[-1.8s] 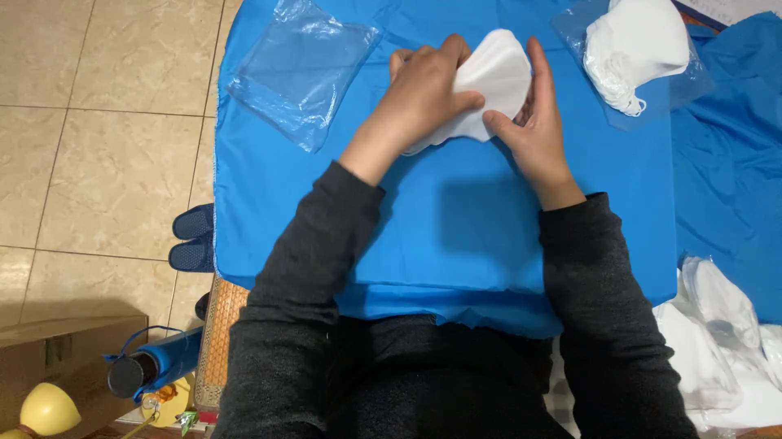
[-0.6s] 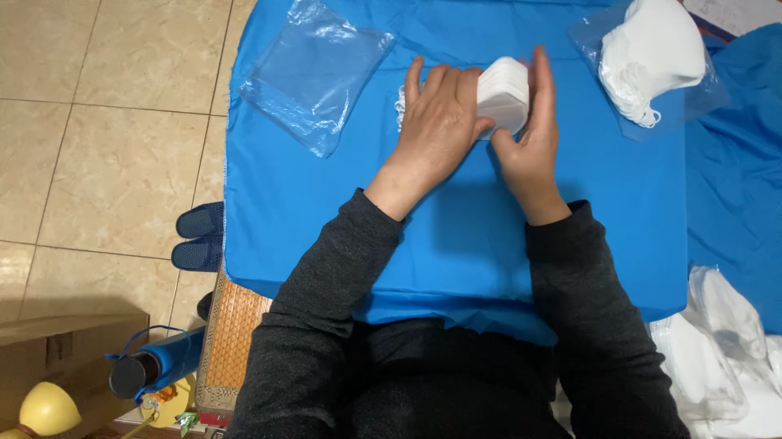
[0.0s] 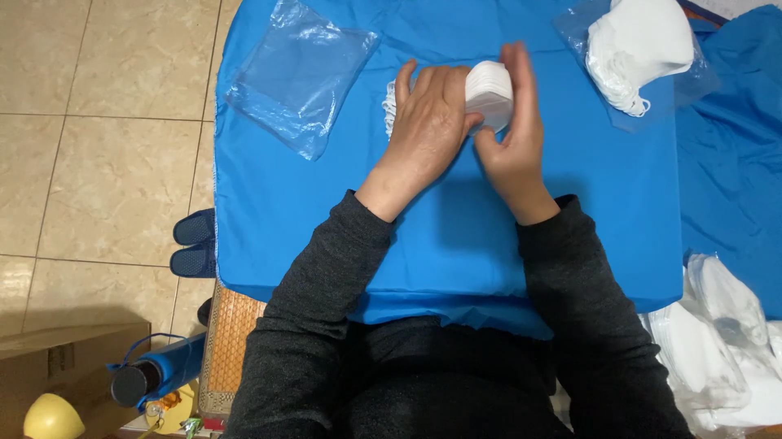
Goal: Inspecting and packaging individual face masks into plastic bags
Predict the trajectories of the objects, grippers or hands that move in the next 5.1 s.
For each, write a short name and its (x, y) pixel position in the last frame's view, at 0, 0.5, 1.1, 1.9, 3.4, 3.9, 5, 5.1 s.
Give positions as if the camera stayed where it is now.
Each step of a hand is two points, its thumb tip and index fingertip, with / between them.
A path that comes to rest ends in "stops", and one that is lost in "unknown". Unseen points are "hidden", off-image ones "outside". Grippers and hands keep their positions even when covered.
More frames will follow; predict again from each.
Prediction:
stack of white face masks: (487, 95) (478, 95) (483, 102) (461, 132) (452, 134) (444, 123) (446, 104) (448, 102)
clear plastic bag: (301, 78) (301, 78) (301, 78) (319, 80) (451, 50) (456, 47) (445, 45) (447, 46)
left hand: (474, 121)/(470, 80) (473, 112)/(463, 74) (426, 142)/(431, 104) (267, 92)/(280, 49) (437, 92)/(383, 50) (437, 97)/(429, 90) (420, 116)/(427, 92) (419, 119)/(425, 89)
right hand: (485, 122)/(518, 50) (494, 121)/(516, 52) (508, 103)/(528, 37) (480, 128)/(476, 86) (473, 119)/(470, 96) (457, 180)/(457, 92) (482, 103)/(453, 75) (483, 107)/(443, 76)

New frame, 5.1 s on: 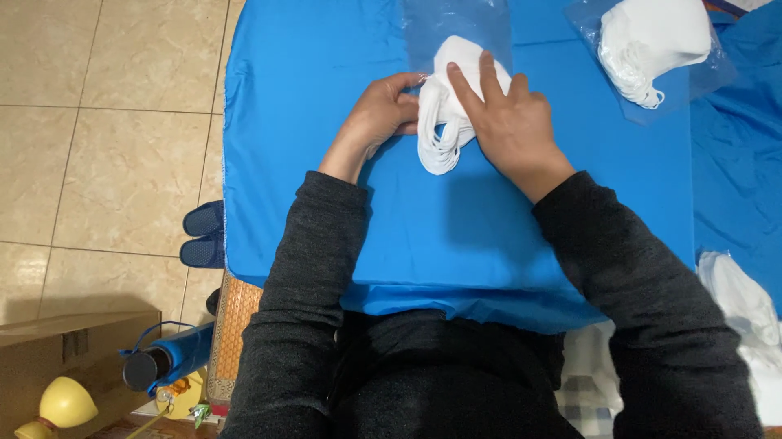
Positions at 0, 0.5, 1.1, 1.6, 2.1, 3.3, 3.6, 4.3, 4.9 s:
stack of white face masks: (457, 91) (457, 54) (440, 37) (441, 31) (451, 38) (462, 40) (458, 47) (465, 47) (466, 45)
clear plastic bag: (457, 33) (455, 36) (442, 41) (445, 43) (448, 54) (459, 56) stops
left hand: (427, 109)/(434, 79) (429, 112)/(434, 67) (431, 110)/(388, 50) (429, 116)/(392, 40) (421, 101)/(400, 31) (445, 88)/(437, 39) (434, 82)/(443, 51) (430, 81)/(444, 54) (438, 99)/(440, 82)
right hand: (493, 96)/(453, 64) (481, 75)/(435, 29) (464, 71)/(407, 22) (460, 69)/(411, 7) (472, 113)/(471, 60) (483, 91)/(482, 89) (463, 91)/(480, 40) (491, 92)/(485, 63) (475, 87)/(480, 78)

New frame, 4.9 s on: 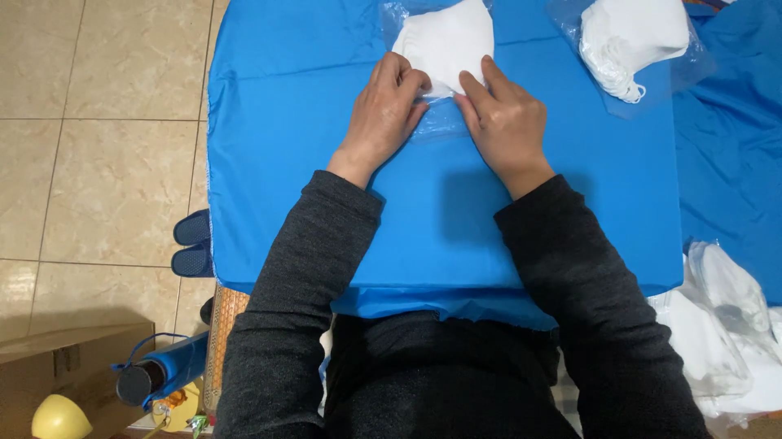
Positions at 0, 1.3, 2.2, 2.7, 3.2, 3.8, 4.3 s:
stack of white face masks: (445, 49) (448, 49) (445, 81) (556, 105) (758, 340) hidden hidden
clear plastic bag: (440, 66) (445, 49) (443, 81) (550, 103) (758, 340) hidden hidden
clear plastic bag: (668, 76) (668, 76) (668, 76) (668, 76) (668, 76) (668, 76) (645, 74)
left hand: (421, 103)/(421, 86) (422, 100)/(414, 99) (420, 111)/(414, 100) (451, 126)/(467, 98) (420, 81)/(426, 69) (423, 86)/(427, 74) (427, 92)/(432, 78)
right hand: (456, 90)/(461, 81) (499, 81)/(492, 94) (486, 97)/(499, 92) (582, 146)/(602, 87) (772, 345)/(772, 353) (746, 210)/outside (659, 25)/outside

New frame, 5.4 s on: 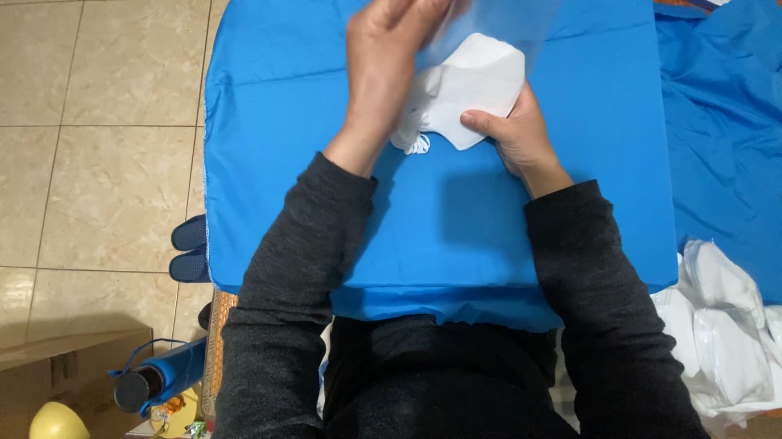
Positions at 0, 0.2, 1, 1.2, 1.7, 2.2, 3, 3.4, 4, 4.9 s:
stack of white face masks: (467, 91) (477, 93) (574, 89) (584, 82) (583, 71) (576, 78) stops
clear plastic bag: (501, 24) (405, 42) (311, 92) (302, 83) stops
white face mask: hidden hidden hidden hidden hidden (610, 52) (473, 78) (469, 89) stops
left hand: outside/(434, 21) outside (346, 44)/outside (434, 114)/(410, 47) (418, 91)/(420, 69) (422, 94)/(422, 69) (395, 81)/(404, 65) (399, 94)/(406, 84) (412, 99)/(404, 75) (409, 90)/(403, 74)
right hand: (464, 115)/(487, 65) (478, 104)/(509, 46) (591, 89)/(648, 46) (592, 97)/(653, 45) (598, 93)/(653, 37) (642, 73)/(657, 41) (509, 90)/(512, 54) (511, 101)/(490, 82) (603, 61)/(605, 36) (636, 88)/(649, 55)

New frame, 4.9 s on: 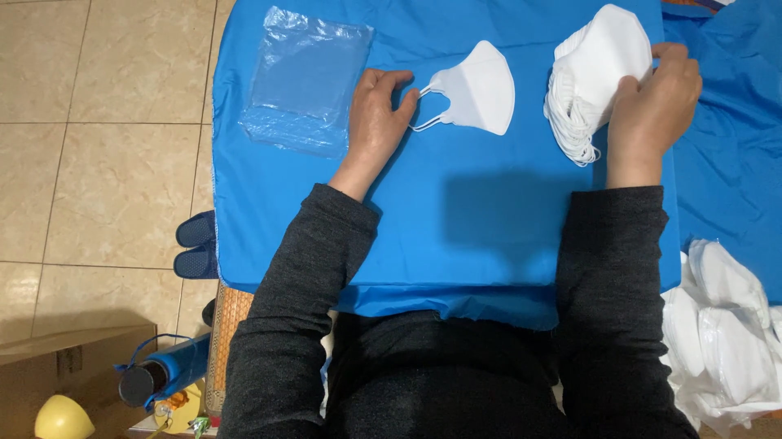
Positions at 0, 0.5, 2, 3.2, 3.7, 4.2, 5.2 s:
white face mask: (608, 61) (599, 58) (478, 90) (481, 107) (481, 107) hidden hidden
white face mask: hidden hidden hidden (605, 62) (489, 65) (476, 83) (472, 88)
left hand: (414, 90)/(409, 74) (417, 88)/(410, 68) (411, 99)/(413, 85) (425, 91)/(413, 74) (445, 99)/(428, 42) (418, 90)/(420, 67) (427, 101)/(414, 74)
right hand: (643, 89)/(657, 56) (651, 58)/(645, 49) (509, 99)/(500, 81) (643, 72)/(647, 62) (530, 75)/(536, 54) (515, 93)/(518, 60) (574, 67)/(580, 41)

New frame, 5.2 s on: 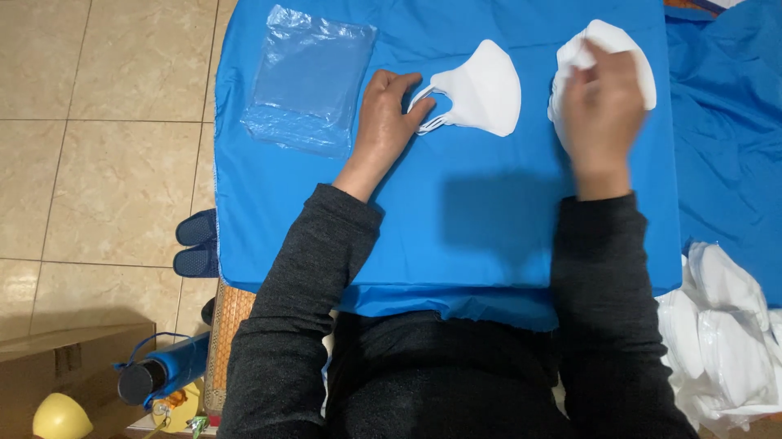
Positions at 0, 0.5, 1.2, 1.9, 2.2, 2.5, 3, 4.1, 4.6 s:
white face mask: hidden hidden (611, 65) (608, 62) (542, 62) (505, 65) (479, 86) stops
left hand: (430, 100)/(418, 72) (429, 94)/(418, 72) (428, 94)/(416, 71) (431, 92)/(417, 67) (456, 104)/(430, 35) (443, 86)/(430, 41) (420, 98)/(422, 70) (426, 92)/(417, 70) (426, 91)/(417, 70)
right hand: (578, 67)/(585, 41) (618, 92)/(658, 64) (656, 81)/(659, 43) (659, 70)/(661, 62) (592, 61)/(616, 51) (545, 76)/(566, 36) (517, 98)/(513, 69) (629, 88)/(671, 62) (646, 88)/(653, 81)

